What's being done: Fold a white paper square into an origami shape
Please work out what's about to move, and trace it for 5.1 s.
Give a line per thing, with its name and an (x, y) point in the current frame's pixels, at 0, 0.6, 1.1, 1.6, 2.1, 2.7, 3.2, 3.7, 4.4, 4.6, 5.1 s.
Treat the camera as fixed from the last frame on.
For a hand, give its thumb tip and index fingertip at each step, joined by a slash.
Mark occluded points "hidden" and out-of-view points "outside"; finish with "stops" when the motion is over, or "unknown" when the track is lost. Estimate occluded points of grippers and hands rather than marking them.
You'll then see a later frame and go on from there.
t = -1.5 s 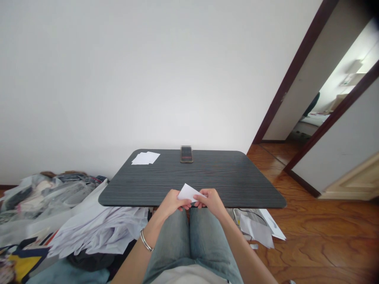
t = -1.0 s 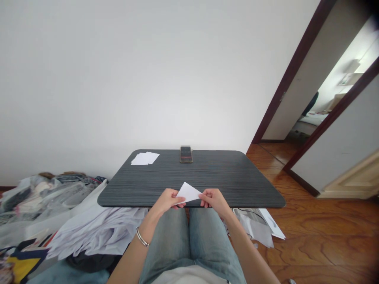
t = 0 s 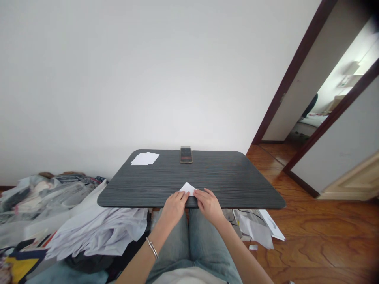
left hand: (185, 201)/(191, 194) (193, 210)/(190, 195) (190, 210)/(190, 196) (185, 210)/(185, 196) (176, 211)/(177, 197) (186, 212)/(189, 198) stops
right hand: (200, 199)/(191, 194) (197, 207)/(194, 194) (192, 209)/(192, 195) (191, 209)/(193, 195) (201, 206)/(203, 194) (201, 207)/(204, 195) (192, 207)/(192, 196) (192, 207)/(191, 196) (204, 206)/(205, 196) (202, 208)/(203, 195) (192, 209)/(191, 197)

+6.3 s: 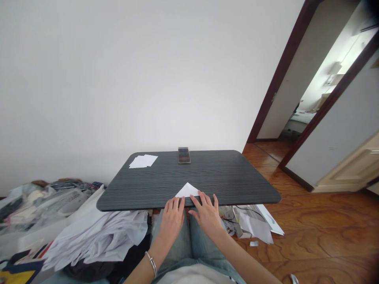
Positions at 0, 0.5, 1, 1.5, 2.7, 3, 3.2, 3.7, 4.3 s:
white square of origami paper: (188, 190) (187, 190) (188, 191) (189, 191) (194, 202) (193, 193) (189, 190) (185, 188) (186, 190)
left hand: (179, 211)/(184, 198) (181, 208)/(188, 196) (181, 209)/(188, 196) (181, 209)/(188, 196) (189, 211)/(194, 209) (178, 199)/(172, 194) (181, 198)/(184, 204) (192, 195)/(192, 199) (198, 200)/(198, 204)
right hand: (191, 209)/(191, 196) (190, 209)/(190, 196) (199, 206)/(199, 196) (204, 205)/(204, 196) (204, 206)/(205, 216) (206, 198)/(208, 207) (203, 197)/(204, 206) (201, 201)/(203, 211) (199, 204)/(203, 211)

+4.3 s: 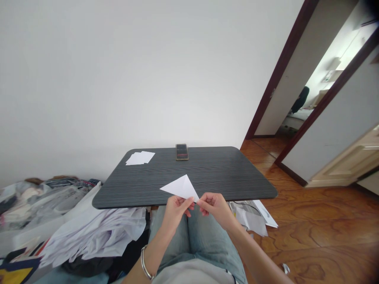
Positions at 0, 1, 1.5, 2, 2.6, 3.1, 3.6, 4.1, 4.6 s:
white square of origami paper: (183, 187) (185, 188) (186, 189) (191, 189) (189, 189) (190, 191) (187, 187) stops
left hand: (195, 197)/(195, 201) (179, 192)/(180, 195) (169, 188)/(169, 192) (173, 189)/(173, 194) (188, 197)/(186, 202) (175, 193)/(171, 200) unknown
right hand: (196, 201)/(201, 208) (196, 205)/(201, 209) (197, 204)/(201, 210) (193, 198)/(195, 203) (191, 200)/(193, 206) (192, 201)/(196, 209) (194, 192)/(197, 201) (198, 190)/(198, 188) (193, 203)/(188, 197)

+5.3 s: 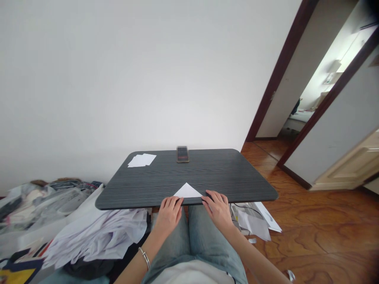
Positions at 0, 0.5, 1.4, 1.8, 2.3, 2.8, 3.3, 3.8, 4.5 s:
left hand: (180, 208)/(185, 199) (174, 211)/(178, 199) (177, 209)/(182, 198) (170, 209)/(174, 198) (176, 210)/(179, 197) (183, 207)/(187, 197) (182, 207)/(187, 197) (183, 208)/(191, 197) (181, 209)/(184, 198)
right hand: (205, 201)/(202, 198) (206, 201)/(203, 199) (207, 201)/(203, 199) (207, 201)/(203, 199) (206, 201)/(202, 199) (196, 202)/(192, 197) (201, 201)/(198, 199) (205, 205)/(200, 198) (203, 207)/(199, 199)

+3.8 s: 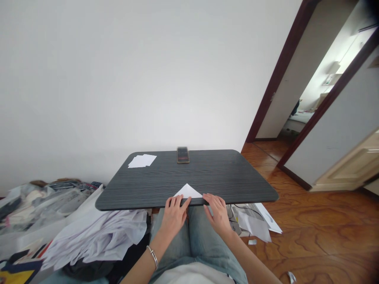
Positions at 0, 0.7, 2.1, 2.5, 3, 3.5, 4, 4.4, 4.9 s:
white square of origami paper: (188, 192) (187, 192) (191, 193) (192, 193) (194, 198) (192, 190) (193, 191) stops
left hand: (184, 208)/(191, 197) (181, 209)/(185, 198) (189, 194)/(187, 183) (189, 195)/(189, 184) (191, 197)/(189, 195) (184, 190)/(188, 188) (186, 196)/(186, 186) (179, 201)/(188, 192) (190, 204)/(188, 205)
right hand: (206, 205)/(201, 199) (204, 208)/(199, 199) (203, 198)/(198, 190) (203, 197)/(199, 189) (201, 197)/(198, 192) (205, 197)/(201, 198) (204, 197)/(201, 196) (203, 199)/(203, 198) (200, 202)/(202, 204)

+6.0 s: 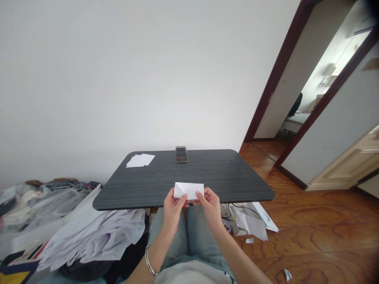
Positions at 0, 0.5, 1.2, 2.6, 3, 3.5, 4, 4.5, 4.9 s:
left hand: (189, 194)/(184, 190) (184, 195)/(185, 192) (182, 191)/(184, 188) (181, 191)/(178, 185) (178, 194)/(179, 181) (184, 202)/(187, 197) (187, 204)/(190, 200) (186, 196)/(186, 191) (184, 193)/(178, 196)
right hand: (197, 191)/(200, 197) (195, 194)/(194, 190) (195, 194)/(199, 200) (200, 194)/(196, 183) (196, 197)/(194, 193) (193, 201)/(193, 197) (194, 200)/(194, 202) (198, 193)/(197, 199) (197, 191)/(202, 195)

